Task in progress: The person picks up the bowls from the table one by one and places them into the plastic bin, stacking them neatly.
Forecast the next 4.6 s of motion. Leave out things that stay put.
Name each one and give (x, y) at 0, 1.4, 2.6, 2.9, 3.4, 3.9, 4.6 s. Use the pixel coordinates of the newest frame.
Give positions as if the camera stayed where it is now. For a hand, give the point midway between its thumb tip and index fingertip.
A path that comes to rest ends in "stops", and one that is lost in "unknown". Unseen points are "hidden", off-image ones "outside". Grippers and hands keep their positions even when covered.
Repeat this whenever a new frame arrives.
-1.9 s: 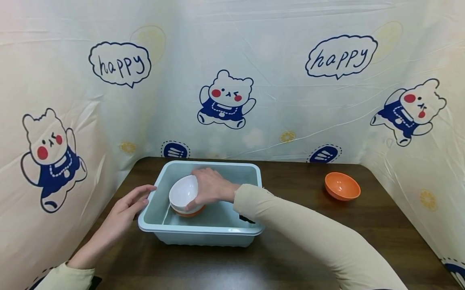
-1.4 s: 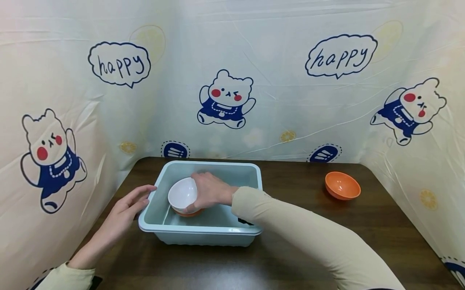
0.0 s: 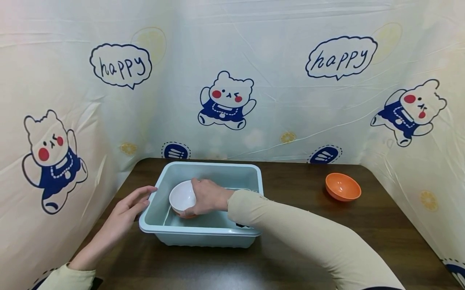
right hand: (179, 200) (181, 194) (202, 196) (215, 199) (239, 200) (258, 202) (279, 200)

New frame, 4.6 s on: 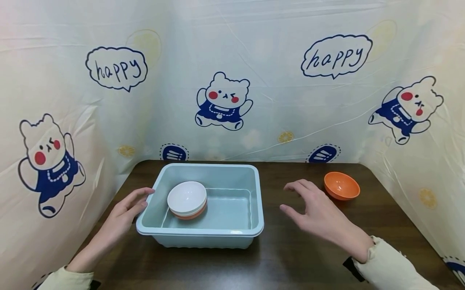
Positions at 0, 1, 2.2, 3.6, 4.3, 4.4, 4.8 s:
right hand: (276, 200) (302, 192) (333, 184) (336, 185) (335, 185) stops

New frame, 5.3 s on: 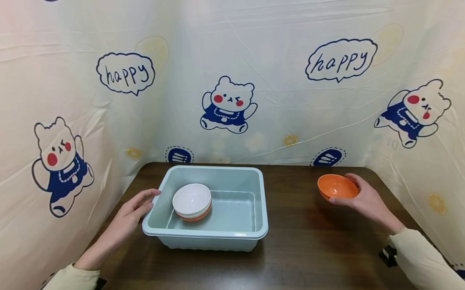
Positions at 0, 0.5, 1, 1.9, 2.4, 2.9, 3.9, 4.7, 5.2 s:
orange bowl: (338, 188) (334, 191) (329, 195) (323, 201) (317, 202) (309, 200) (277, 187) (251, 175) (233, 175)
right hand: (332, 186) (329, 188) (324, 192) (318, 198) (311, 199) (301, 197) (270, 186) (244, 173) (225, 174)

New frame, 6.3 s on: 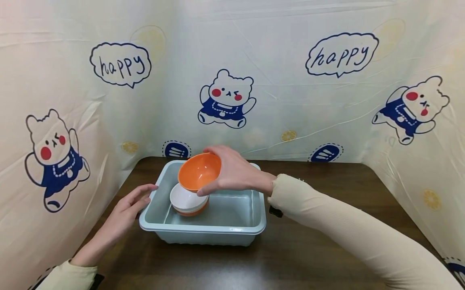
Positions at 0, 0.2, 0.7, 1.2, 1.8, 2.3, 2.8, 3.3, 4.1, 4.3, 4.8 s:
orange bowl: (200, 172) (193, 171) (186, 169) (184, 172) (184, 177) (183, 183) (184, 187) (184, 190) stops
right hand: (193, 171) (187, 169) (178, 167) (177, 170) (178, 175) (178, 182) (179, 186) (179, 189) (178, 192) stops

